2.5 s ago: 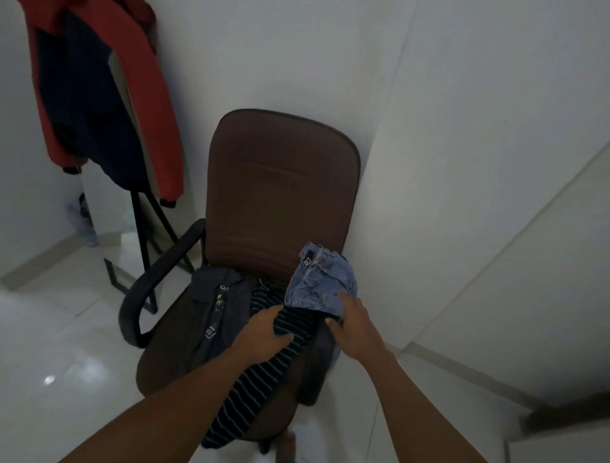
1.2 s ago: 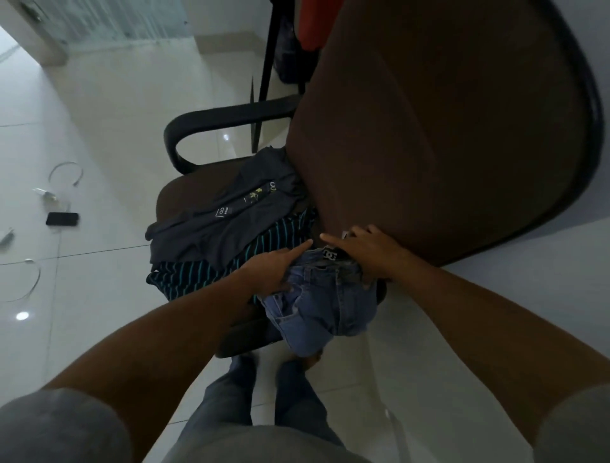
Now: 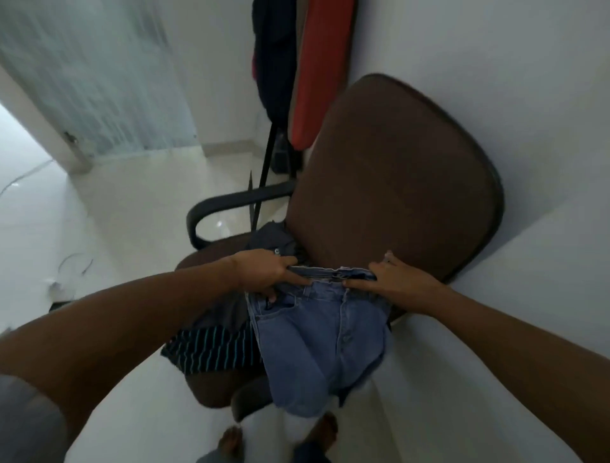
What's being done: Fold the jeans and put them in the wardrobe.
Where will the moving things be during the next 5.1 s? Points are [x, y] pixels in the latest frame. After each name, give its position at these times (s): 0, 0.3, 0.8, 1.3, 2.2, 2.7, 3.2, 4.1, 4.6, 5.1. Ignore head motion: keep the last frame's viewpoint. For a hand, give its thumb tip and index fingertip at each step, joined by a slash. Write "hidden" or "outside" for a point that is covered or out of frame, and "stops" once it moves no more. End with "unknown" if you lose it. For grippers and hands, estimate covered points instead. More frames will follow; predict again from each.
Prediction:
blue jeans: [319, 334] [305, 329] [509, 162] hidden hidden hidden hidden hidden hidden hidden
left hand: [278, 292]/[312, 275] [267, 223]/[315, 212] unknown
right hand: [387, 274]/[342, 273] [416, 261]/[353, 239] unknown

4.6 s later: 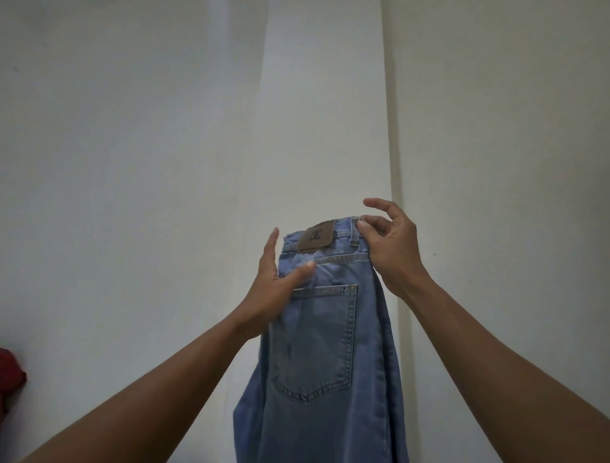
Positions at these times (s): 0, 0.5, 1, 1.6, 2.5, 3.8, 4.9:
blue jeans: [324, 353] [284, 347] [256, 324] [240, 317] [259, 326] [260, 389] [246, 396]
left hand: [314, 262]/[282, 226] [263, 269]/[261, 231] [256, 232]/[251, 185] [251, 189]/[239, 148] [224, 223]/[224, 204] [219, 282]/[200, 236] [208, 284]/[194, 254]
right hand: [360, 222]/[363, 204] [330, 215]/[338, 205] [318, 190]/[331, 176] [250, 336]/[284, 263] [259, 263]/[301, 215] [294, 289]/[326, 283] [281, 294]/[311, 257]

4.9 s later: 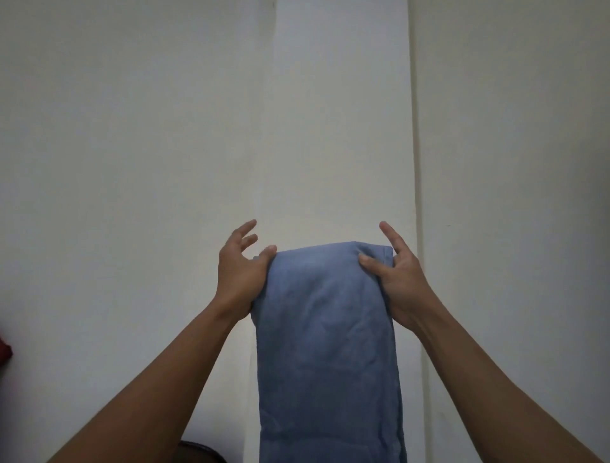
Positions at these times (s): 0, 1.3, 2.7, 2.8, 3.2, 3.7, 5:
blue jeans: [327, 351] [324, 393] [343, 290] [340, 276] [332, 272] [352, 272] [322, 350]
left hand: [277, 246]/[256, 216] [289, 268]/[280, 237] [334, 225]/[328, 166] [342, 210]/[339, 149] [358, 197]/[362, 121] [366, 197]/[348, 125] [289, 274]/[230, 234]
right hand: [357, 256]/[378, 222] [347, 272]/[363, 242] [388, 199]/[397, 183] [386, 197]/[399, 173] [355, 264]/[370, 237] [362, 277]/[400, 208] [356, 279]/[384, 251]

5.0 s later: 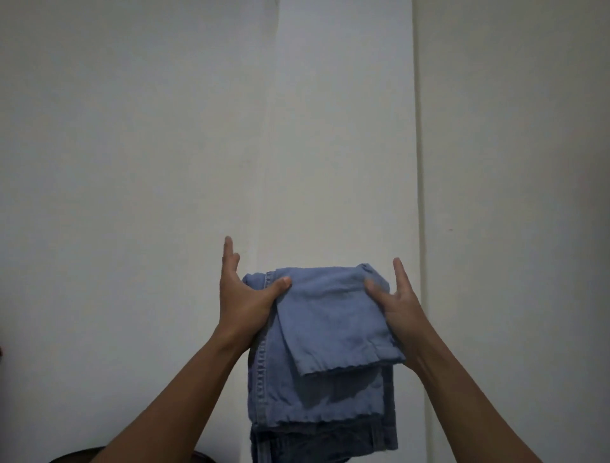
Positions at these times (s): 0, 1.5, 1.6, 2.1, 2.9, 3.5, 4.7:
blue jeans: [324, 358] [318, 393] [319, 399] [324, 416] outside hidden hidden
left hand: [291, 278]/[229, 235] [287, 340]/[282, 294] [290, 346]/[289, 305] [289, 329]/[281, 322] outside unknown
right hand: [361, 284]/[389, 255] [351, 359]/[361, 308] [355, 356]/[358, 321] [363, 370]/[348, 346] outside unknown

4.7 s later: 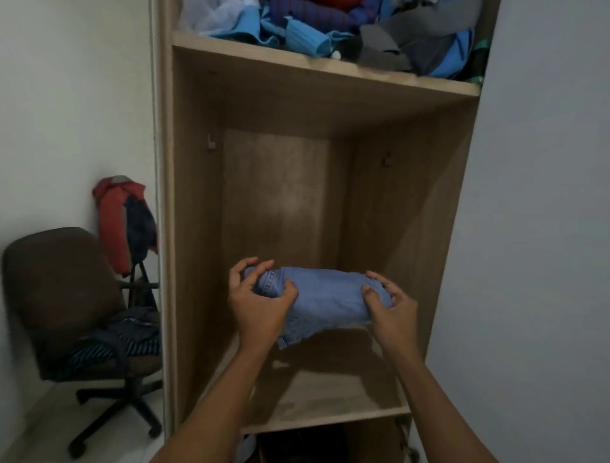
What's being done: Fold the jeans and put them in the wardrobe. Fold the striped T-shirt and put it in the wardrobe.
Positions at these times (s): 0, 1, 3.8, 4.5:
blue jeans: [322, 301] [297, 288] [295, 299] [317, 323]
left hand: [290, 282]/[277, 264] [284, 296]/[273, 285] [279, 305]/[268, 313] [237, 449]/[217, 424]
right hand: [365, 286]/[365, 273] [322, 297]/[320, 292] [299, 284]/[304, 278] [248, 428]/[255, 386]

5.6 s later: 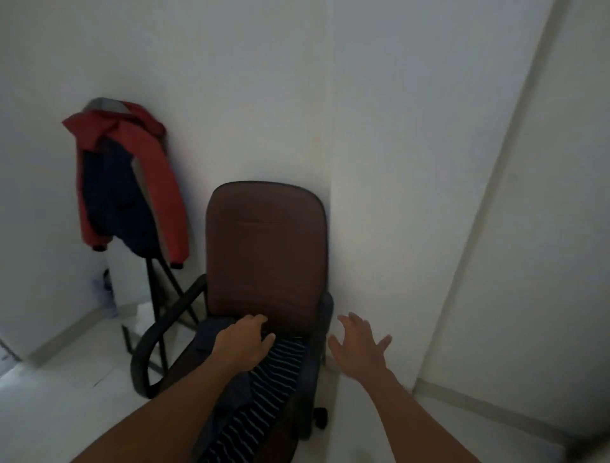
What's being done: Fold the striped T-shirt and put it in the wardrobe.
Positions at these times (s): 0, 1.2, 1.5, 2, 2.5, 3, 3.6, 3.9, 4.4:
black and teal striped T-shirt: [267, 391] [267, 391] [273, 386] [270, 372] [261, 349] [227, 294] [89, 171] [53, 149] [21, 123]
left hand: [276, 330]/[267, 315] [258, 328]/[262, 324] [258, 336]/[260, 337] [258, 320]/[265, 316] [246, 298]/[253, 293] [204, 232]/[212, 229] [113, 87]/[131, 74] [89, 62]/[115, 56] [88, 38]/[95, 26]
right hand: [330, 331]/[339, 313] [279, 333]/[289, 332] [293, 340]/[299, 337] [297, 332]/[295, 325] [294, 316]/[289, 315] [295, 259]/[285, 263] [232, 96]/[225, 96] [206, 70]/[190, 59] [202, 31]/[188, 46]

